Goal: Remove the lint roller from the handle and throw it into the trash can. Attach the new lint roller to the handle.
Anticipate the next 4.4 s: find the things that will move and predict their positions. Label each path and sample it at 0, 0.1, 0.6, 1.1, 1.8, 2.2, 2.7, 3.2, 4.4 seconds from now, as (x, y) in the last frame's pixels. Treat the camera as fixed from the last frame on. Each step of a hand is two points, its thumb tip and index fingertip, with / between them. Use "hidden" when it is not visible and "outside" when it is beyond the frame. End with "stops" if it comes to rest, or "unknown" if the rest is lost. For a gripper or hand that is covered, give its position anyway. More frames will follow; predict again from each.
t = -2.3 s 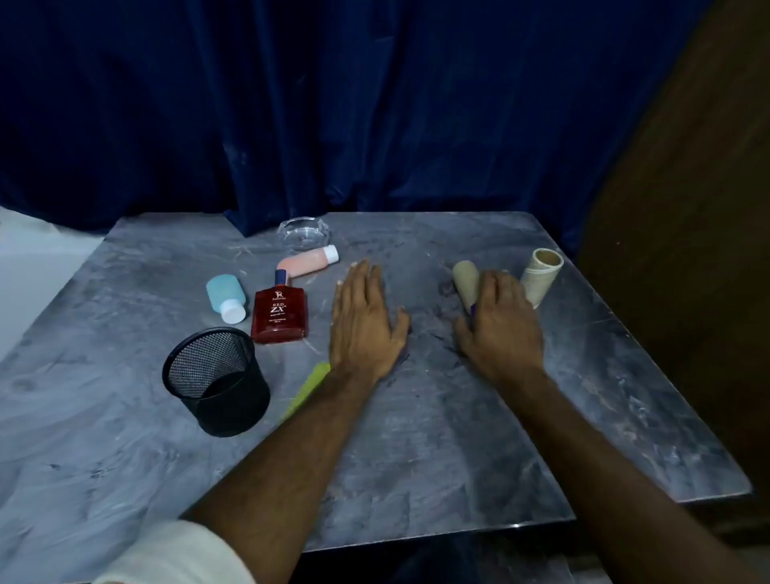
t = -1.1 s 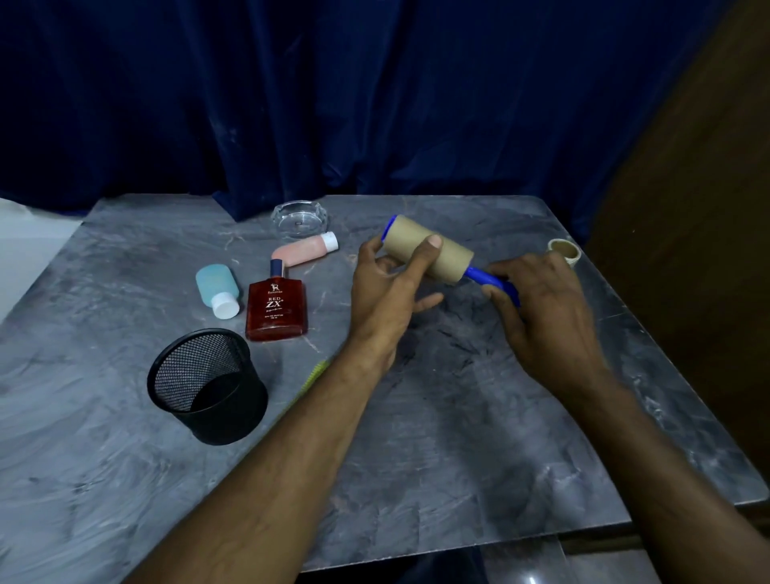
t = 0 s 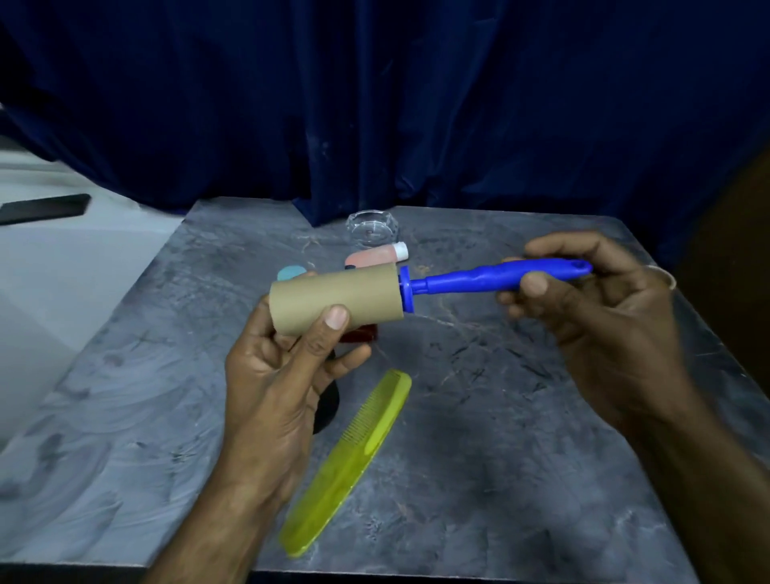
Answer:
blue lint roller handle: (443, 284) (437, 294) (438, 291) (394, 322) (281, 359) (104, 472) outside outside (429, 347)
plain brown cardboard roll: (337, 300) (345, 308) (286, 319) (267, 346) (47, 449) outside outside outside hidden
left hand: (339, 314)/(316, 279) (340, 332)/(320, 281) (274, 341)/(247, 295) (255, 370)/(199, 308) (12, 473)/(1, 425) outside outside outside (86, 308)/(106, 259)
right hand: (526, 285)/(530, 253) (519, 277)/(507, 274) (529, 257)/(488, 298) (415, 321)/(399, 321) (306, 343)/(292, 349) (146, 448)/(112, 480) outside outside (463, 342)/(436, 344)

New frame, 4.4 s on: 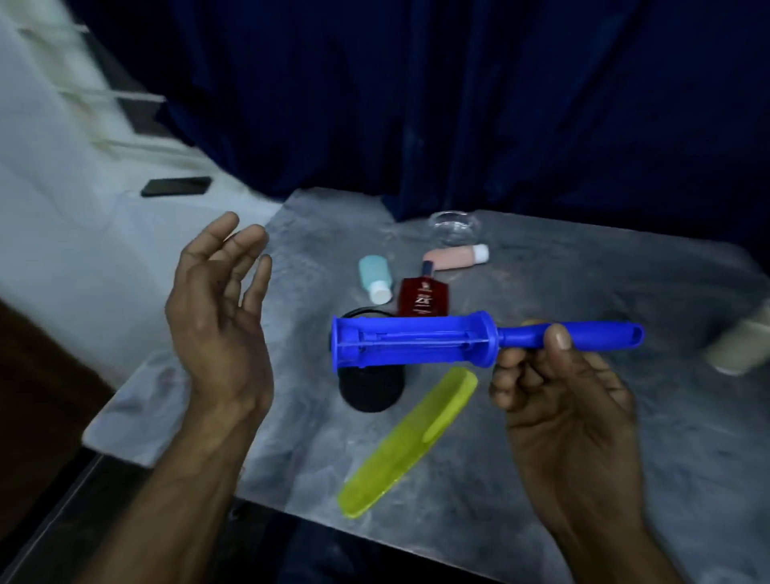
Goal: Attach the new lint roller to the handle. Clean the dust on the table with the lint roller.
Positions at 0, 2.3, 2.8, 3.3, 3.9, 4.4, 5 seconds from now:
blue lint roller handle: (513, 337) outside outside (735, 334) (676, 340) (642, 364) (574, 343)
cream roll with white stripes: (742, 343) hidden (684, 320) (677, 299) (622, 291) (619, 301) (577, 295)
right hand: (550, 336)/(520, 335) outside outside (766, 336)/(751, 343) outside/(691, 337) (662, 383)/(645, 411) (572, 347)/(585, 353)

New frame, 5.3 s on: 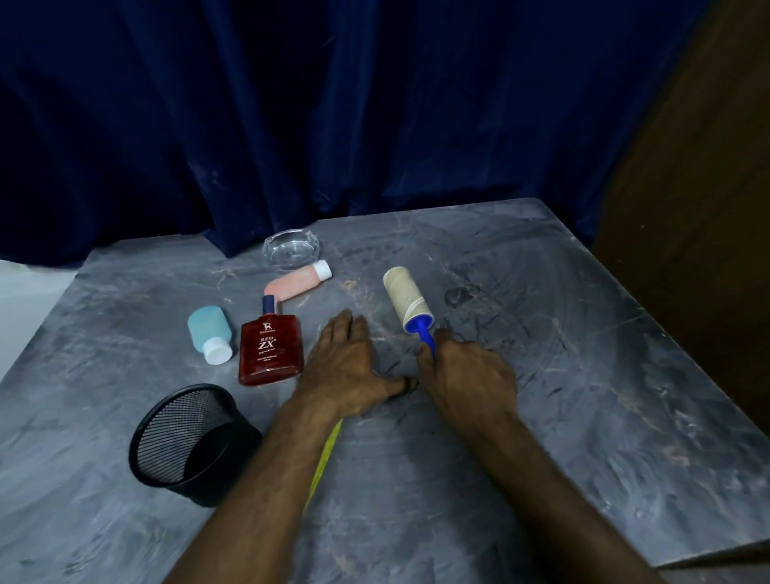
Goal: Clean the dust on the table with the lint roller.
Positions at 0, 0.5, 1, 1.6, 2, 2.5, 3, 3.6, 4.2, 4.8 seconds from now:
blue lint roller handle: (426, 336) (519, 318) (589, 316) (560, 315) (540, 316) (448, 334) (419, 343) (480, 322) (601, 314) (622, 318)
cream roll with white stripes: (407, 297) (503, 281) (575, 280) (541, 278) (522, 279) (427, 295) (395, 304) (460, 284) (587, 278) (608, 282)
right hand: (425, 340)/(439, 337) (520, 317)/(531, 327) (586, 316)/(596, 327) (554, 320)/(566, 330) (535, 321)/(548, 325) (444, 342)/(457, 330) (417, 353)/(429, 340) (476, 325)/(490, 330) (596, 314)/(608, 331) (612, 321)/(629, 333)

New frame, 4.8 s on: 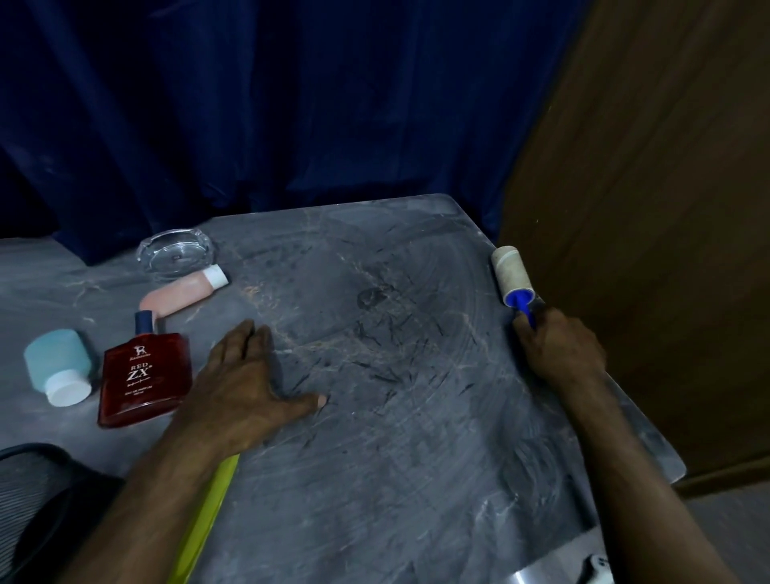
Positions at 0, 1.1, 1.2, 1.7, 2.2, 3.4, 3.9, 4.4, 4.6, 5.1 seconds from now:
blue lint roller handle: (525, 309) (345, 343) (342, 345) (312, 360) (414, 323) (389, 328) (328, 346) (325, 352) (322, 352) (287, 358)
cream roll with white stripes: (511, 276) (324, 302) (321, 304) (288, 318) (399, 282) (373, 288) (315, 303) (315, 303) (315, 303) (281, 306)
left hand: (332, 391)/(263, 315) (332, 390)/(263, 314) (332, 391)/(263, 314) (322, 393)/(263, 316) (331, 391)/(263, 315) (330, 388)/(261, 313) (327, 393)/(261, 314) (326, 392)/(259, 315) (325, 394)/(258, 314) (175, 263)/(143, 207)
right hand: (517, 314)/(531, 323) (344, 350)/(359, 341) (342, 353)/(357, 345) (312, 368)/(329, 358) (410, 324)/(425, 334) (389, 331)/(403, 337) (329, 349)/(348, 350) (316, 353)/(352, 366) (307, 352)/(356, 354) (270, 272)/(300, 285)

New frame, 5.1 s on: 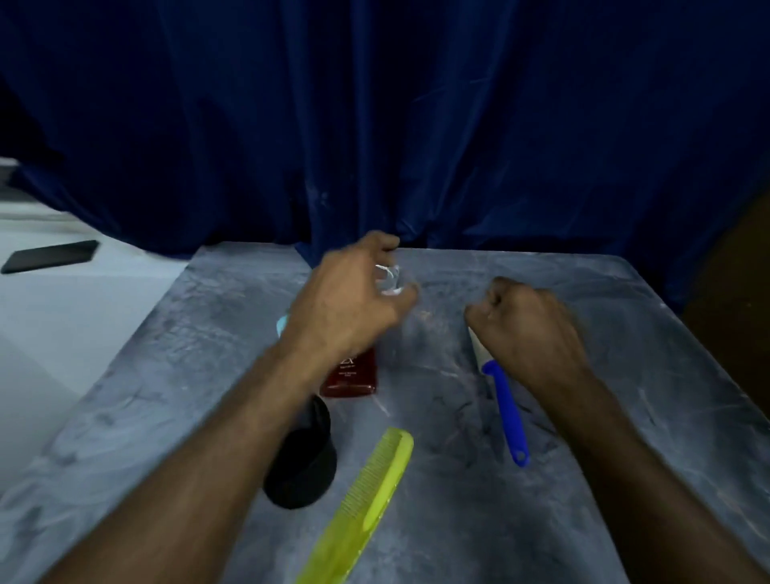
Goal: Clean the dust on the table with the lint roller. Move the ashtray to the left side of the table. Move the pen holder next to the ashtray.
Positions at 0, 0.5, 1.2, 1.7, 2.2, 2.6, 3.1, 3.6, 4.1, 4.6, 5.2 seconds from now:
clear glass ashtray: (387, 278) (387, 278) (373, 271) (295, 240) (201, 318) (194, 338) (190, 333) stops
black mesh pen holder: (302, 458) (302, 458) (302, 458) (302, 458) (302, 458) (302, 458) (302, 458) (302, 458) (302, 458) (169, 393) (144, 391)
left hand: (420, 288)/(398, 243) (339, 267)/(338, 264) (358, 276)/(346, 273) (268, 239)/(260, 237) (178, 314)/(171, 312) (172, 336)/(168, 331) (164, 323)/(161, 327) (213, 382)/(218, 367) (231, 438)/(241, 385) (193, 430)/(157, 352) (170, 408)/(131, 365)
right hand: (472, 306)/(493, 322) (412, 269)/(415, 272) (390, 264)/(402, 266) (326, 229)/(338, 240) (238, 308)/(237, 304) (228, 326)/(223, 312) (221, 321)/(226, 309) (352, 342)/(343, 348) (355, 437)/(336, 399) (220, 386)/(200, 365) (187, 384)/(173, 362)

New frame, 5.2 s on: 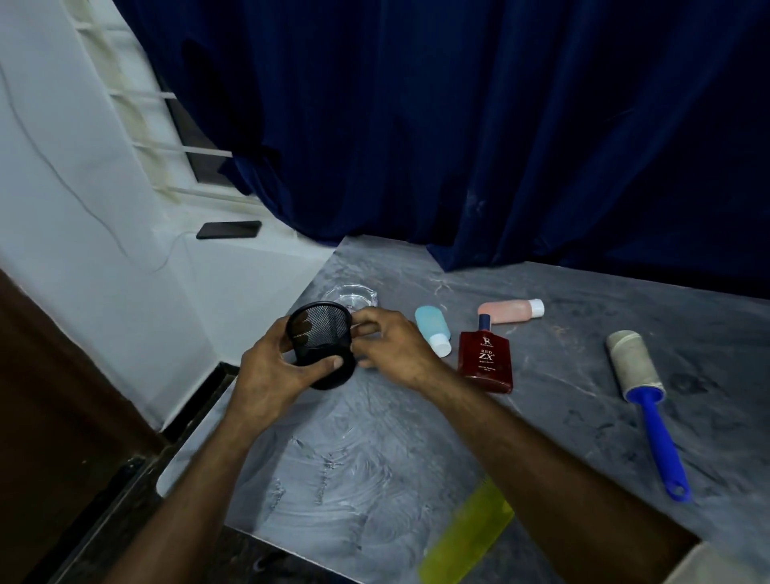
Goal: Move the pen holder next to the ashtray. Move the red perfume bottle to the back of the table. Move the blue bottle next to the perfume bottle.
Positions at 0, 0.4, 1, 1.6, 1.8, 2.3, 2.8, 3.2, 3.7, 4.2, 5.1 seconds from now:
red perfume bottle: (485, 359) (485, 359) (479, 359) (550, 341) (565, 291) (424, 288) (415, 296) (415, 298) (424, 296) stops
light blue bottle with white cap: (433, 329) (433, 329) (437, 320) (478, 361) (506, 373) (523, 382) (520, 389) (520, 389) (520, 389) (483, 335) (411, 325)
left hand: (339, 363)/(311, 322) (340, 373)/(306, 330) (450, 326)/(437, 296) (489, 360)/(470, 335) (519, 376)/(497, 345) (530, 380)/(508, 364) (482, 391)/(476, 390) (479, 391)/(473, 393) (509, 367)/(495, 364) (470, 351)/(462, 332) (422, 355)/(397, 312)
right hand: (356, 346)/(345, 325) (354, 356)/(348, 331) (469, 341)/(505, 334) (534, 329)/(556, 330) (555, 283)/(574, 269) (423, 289)/(427, 265) (414, 296)/(420, 275) (416, 301)/(424, 277) (534, 343)/(545, 338) (481, 342)/(490, 332) (418, 325)/(420, 311)

